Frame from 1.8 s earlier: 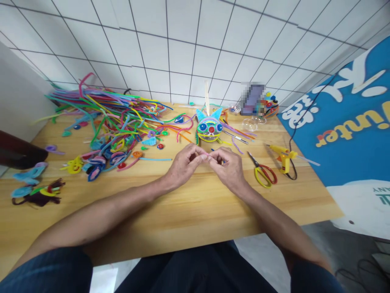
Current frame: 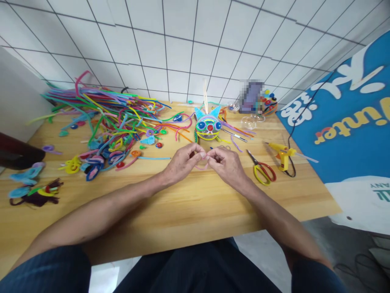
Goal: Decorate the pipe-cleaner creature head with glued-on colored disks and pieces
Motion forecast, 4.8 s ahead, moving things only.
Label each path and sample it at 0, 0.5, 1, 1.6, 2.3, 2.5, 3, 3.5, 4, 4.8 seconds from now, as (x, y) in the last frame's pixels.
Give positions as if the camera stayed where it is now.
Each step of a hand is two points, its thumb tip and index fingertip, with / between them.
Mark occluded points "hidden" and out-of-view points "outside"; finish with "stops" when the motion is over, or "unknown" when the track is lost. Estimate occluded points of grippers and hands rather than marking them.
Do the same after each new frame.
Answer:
pink pipe cleaner piece: (205, 155) (205, 154) (206, 158) (205, 160) (206, 163) (206, 160) (207, 160) (207, 160) (208, 165) (209, 163)
left hand: (206, 153)/(204, 158) (206, 153)/(204, 157) (204, 160)/(205, 162) (206, 159)/(204, 162) (207, 163)/(204, 167) (206, 160)/(202, 163) (207, 159)/(204, 162) (208, 159)/(205, 162) (209, 165)/(206, 167) (209, 163)/(205, 166)
right hand: (207, 158)/(207, 162) (206, 155)/(205, 159) (210, 158)/(208, 163) (210, 159)/(208, 163) (208, 163)/(209, 168) (209, 160)/(208, 165) (210, 162)/(210, 166) (209, 161)/(207, 165) (211, 167)/(210, 171) (252, 167)/(250, 167)

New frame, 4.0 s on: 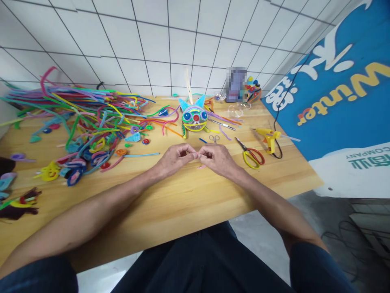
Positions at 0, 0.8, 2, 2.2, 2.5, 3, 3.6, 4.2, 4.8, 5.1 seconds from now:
left hand: (198, 155)/(196, 158) (198, 153)/(195, 157) (195, 149)/(195, 151) (196, 152)/(196, 156) (194, 147)/(192, 151) (194, 146)/(193, 150) (194, 146)/(193, 150) (198, 154)/(196, 157) (198, 154)/(195, 156) (196, 149)/(191, 151)
right hand: (200, 157)/(200, 161) (241, 153)/(239, 153) (195, 151)/(198, 155) (197, 154)/(200, 157) (193, 151)/(197, 156) (192, 150)/(196, 155) (195, 151)/(192, 155) (196, 156)/(197, 162) (201, 156)/(196, 162) (215, 152)/(211, 151)

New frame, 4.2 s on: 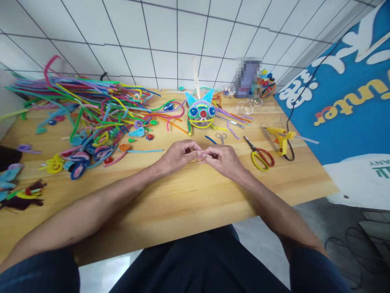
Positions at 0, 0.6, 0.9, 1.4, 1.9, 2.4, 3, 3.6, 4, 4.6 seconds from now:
pink pipe cleaner piece: (202, 155) (202, 155) (198, 149) (199, 149) (199, 148) (195, 143) (196, 142) (198, 146) (198, 147) (195, 143)
scissors with red and yellow handles: (257, 154) (257, 154) (257, 154) (258, 153) (258, 154) (220, 157) (219, 158) (210, 157) (209, 157) (253, 160)
left hand: (204, 153)/(201, 156) (203, 153)/(200, 155) (202, 148)/(196, 149) (200, 148)/(196, 150) (200, 146)/(196, 150) (196, 141)/(193, 146) (196, 141)/(194, 146) (199, 146)/(198, 151) (199, 147)/(198, 152) (195, 143)/(192, 147)
right hand: (201, 155)/(202, 161) (206, 155)/(201, 161) (222, 151)/(218, 150) (256, 160)/(256, 156) (258, 156)/(258, 147) (221, 168)/(211, 158) (215, 167)/(213, 163) (200, 163)/(207, 163) (200, 163)/(207, 164) (251, 164)/(247, 156)

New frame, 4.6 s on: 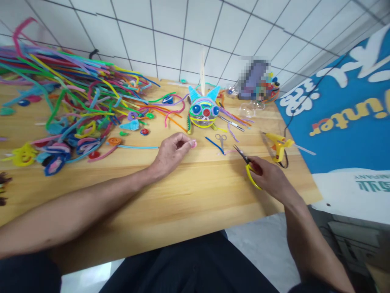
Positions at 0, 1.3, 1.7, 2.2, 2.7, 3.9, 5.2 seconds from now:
right hand: (247, 169)/(243, 161) (252, 147)/(250, 151) (251, 149)/(250, 148) (258, 142)/(253, 146) (303, 171)/(299, 168) unknown

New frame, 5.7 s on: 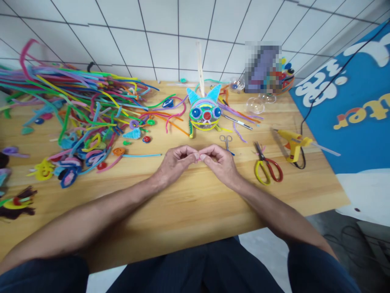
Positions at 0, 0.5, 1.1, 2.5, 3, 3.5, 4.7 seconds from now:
scissors with red and yellow handles: (264, 164) (264, 164) (263, 165) (268, 146) stops
yellow hot glue gun: (296, 142) (296, 142) (296, 142) (296, 142) (296, 142) (296, 142) (246, 132)
right hand: (200, 155)/(199, 155) (202, 155)/(203, 159) (266, 167)/(269, 164) (204, 157)/(204, 158) (202, 158)/(202, 156) (222, 155)/(223, 156) (234, 144)/(243, 137)

